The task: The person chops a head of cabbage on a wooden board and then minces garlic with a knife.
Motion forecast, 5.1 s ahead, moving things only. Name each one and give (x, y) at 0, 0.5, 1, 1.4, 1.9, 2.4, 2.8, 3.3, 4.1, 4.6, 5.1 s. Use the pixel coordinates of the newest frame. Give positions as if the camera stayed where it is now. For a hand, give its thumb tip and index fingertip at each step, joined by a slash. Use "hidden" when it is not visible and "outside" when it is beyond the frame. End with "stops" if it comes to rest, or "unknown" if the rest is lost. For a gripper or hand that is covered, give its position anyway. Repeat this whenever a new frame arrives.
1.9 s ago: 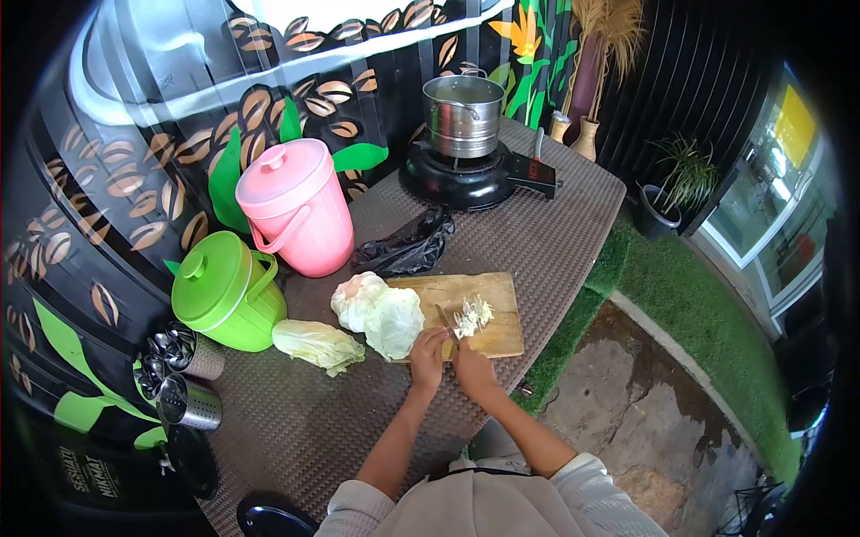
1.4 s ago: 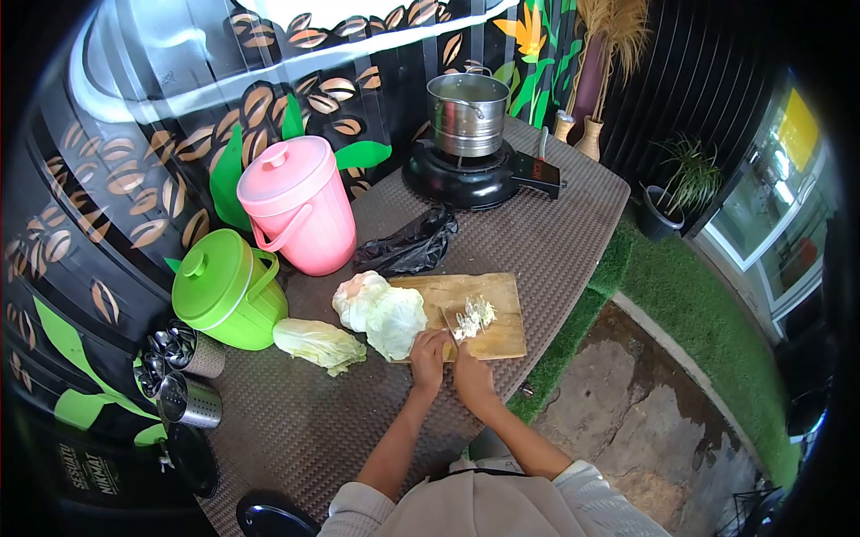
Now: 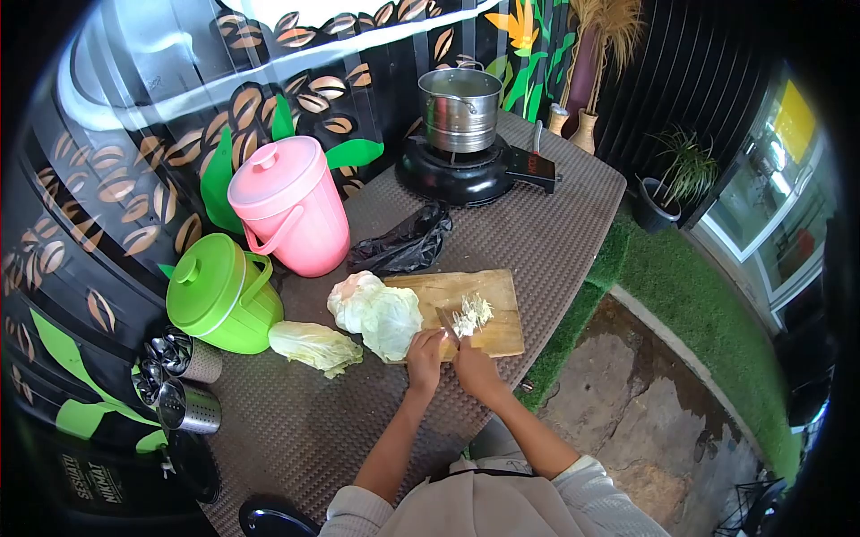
small kitchen knife: (449, 328) (445, 322) (443, 322) (444, 329) (445, 327) (448, 332) (449, 332) (461, 342) (455, 339) (454, 336) (451, 334)

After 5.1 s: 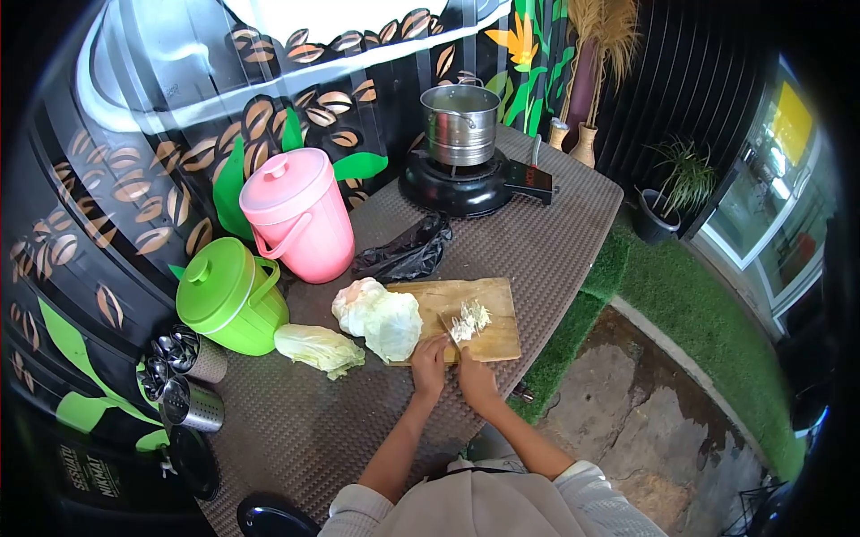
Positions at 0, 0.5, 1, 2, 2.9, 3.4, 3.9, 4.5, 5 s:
right hand: (461, 365)/(468, 360) (455, 364)/(463, 357) (456, 360)/(462, 352) (452, 354)/(461, 349) (456, 353)/(464, 350) (453, 355)/(460, 349) (453, 352)/(459, 341) (451, 366)/(459, 359) (448, 365)/(456, 359)

